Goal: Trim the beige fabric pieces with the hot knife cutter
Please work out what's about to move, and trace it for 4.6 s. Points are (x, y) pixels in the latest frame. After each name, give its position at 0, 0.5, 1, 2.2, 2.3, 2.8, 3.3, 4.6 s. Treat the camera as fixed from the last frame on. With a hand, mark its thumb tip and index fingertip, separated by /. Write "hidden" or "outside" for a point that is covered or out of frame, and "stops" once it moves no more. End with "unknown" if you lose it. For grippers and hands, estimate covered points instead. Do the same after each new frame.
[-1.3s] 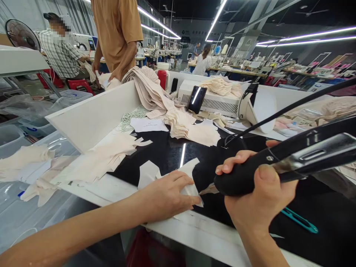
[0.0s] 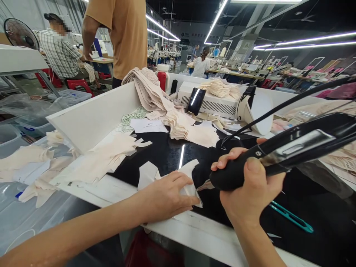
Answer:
black hot knife cutter: (284, 152) (294, 165) (293, 162) (285, 156) (286, 156) (285, 159) (271, 148) (280, 139)
beige fabric piece: (170, 185) (175, 195) (177, 195) (182, 209) (182, 207) (187, 208) (188, 208) (185, 207)
left hand: (192, 206)/(198, 202) (200, 217)/(197, 207) (189, 208)/(195, 202) (193, 191)/(195, 190) (190, 190)/(192, 189) (182, 202)/(189, 195) (183, 204)/(190, 196) (187, 189)/(182, 186)
right hand: (242, 153)/(260, 142) (248, 165)/(266, 151) (251, 160)/(268, 147) (243, 159)/(260, 145) (245, 160)/(260, 146) (242, 159)/(260, 146) (230, 151)/(249, 141) (251, 143)/(254, 138)

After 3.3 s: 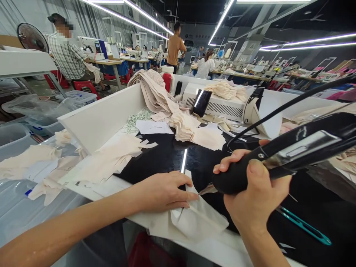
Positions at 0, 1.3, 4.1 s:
black hot knife cutter: (286, 153) (291, 143) outside
beige fabric piece: (195, 212) (190, 210) (181, 252)
teal thread snips: (300, 223) (300, 223) (229, 238)
left hand: (189, 208)/(197, 199) (193, 192)/(187, 188) (215, 255)/(206, 239)
right hand: (242, 155)/(262, 145) (263, 147)/(265, 141) (238, 246)/(209, 224)

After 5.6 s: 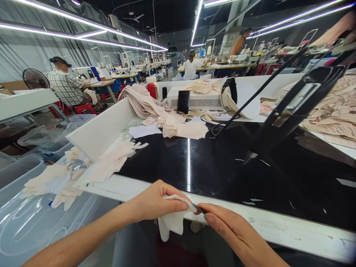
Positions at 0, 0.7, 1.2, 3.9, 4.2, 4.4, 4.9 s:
beige fabric piece: (174, 216) (174, 216) (174, 218) (175, 172) (180, 110) (180, 119) (175, 125)
teal thread snips: (205, 212) (204, 212) (201, 212) (255, 176) stops
left hand: (192, 208)/(193, 212) (190, 208)/(193, 213) (190, 210)/(195, 215) (167, 151)/(168, 153) (169, 106)/(173, 107) (168, 117)/(172, 117) (159, 125)/(165, 122)

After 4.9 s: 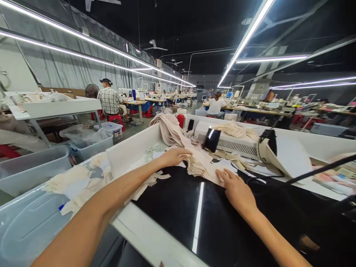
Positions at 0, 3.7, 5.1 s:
beige fabric piece: (205, 163) (212, 165) (212, 165)
beige fabric piece: hidden (191, 228) (194, 246)
left hand: (185, 157)/(191, 155) (212, 249)/(211, 243) outside/(230, 246)

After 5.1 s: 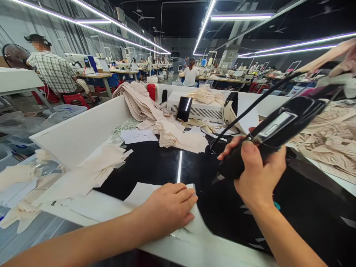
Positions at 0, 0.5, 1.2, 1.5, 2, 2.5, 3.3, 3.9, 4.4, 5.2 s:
black hot knife cutter: (270, 135) (246, 137) (249, 138) (247, 138) (247, 138) (249, 136) (244, 139) (239, 139) (238, 139) (298, 160)
beige fabric piece: (167, 209) (168, 210) (168, 210) (168, 210) (167, 210) (168, 210) (168, 210) (168, 211) (168, 210) (153, 195)
left hand: (196, 215)/(196, 199) (198, 212)/(198, 199) (198, 212)/(197, 199) (198, 215)/(197, 198) (199, 217)/(195, 198) (198, 217)/(195, 198) (198, 216)/(196, 197) (197, 217)/(195, 199) (197, 217)/(195, 199) (179, 200)/(183, 191)
right hand: (239, 139)/(251, 137) (222, 142)/(228, 141) (223, 144)/(228, 138) (222, 144)/(228, 140) (220, 144)/(225, 141) (224, 140)/(230, 135) (218, 143)/(226, 141) (214, 145)/(220, 144) (212, 144)/(220, 142) (254, 166)/(256, 162)

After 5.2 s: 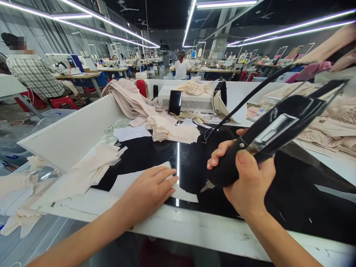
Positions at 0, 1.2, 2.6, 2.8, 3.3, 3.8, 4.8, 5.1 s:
black hot knife cutter: (267, 137) (252, 145) (267, 157) (264, 157) (243, 141) (234, 141) (242, 148) (239, 147)
left hand: (174, 188)/(178, 180) (190, 206)/(193, 198) (178, 196)/(183, 196) stops
right hand: (232, 147)/(236, 144) (224, 154)/(229, 147) (236, 165)/(239, 147) (233, 165)/(238, 147) (212, 149)/(224, 136) (206, 148)/(219, 137) (212, 156)/(222, 143) (209, 156)/(221, 143)

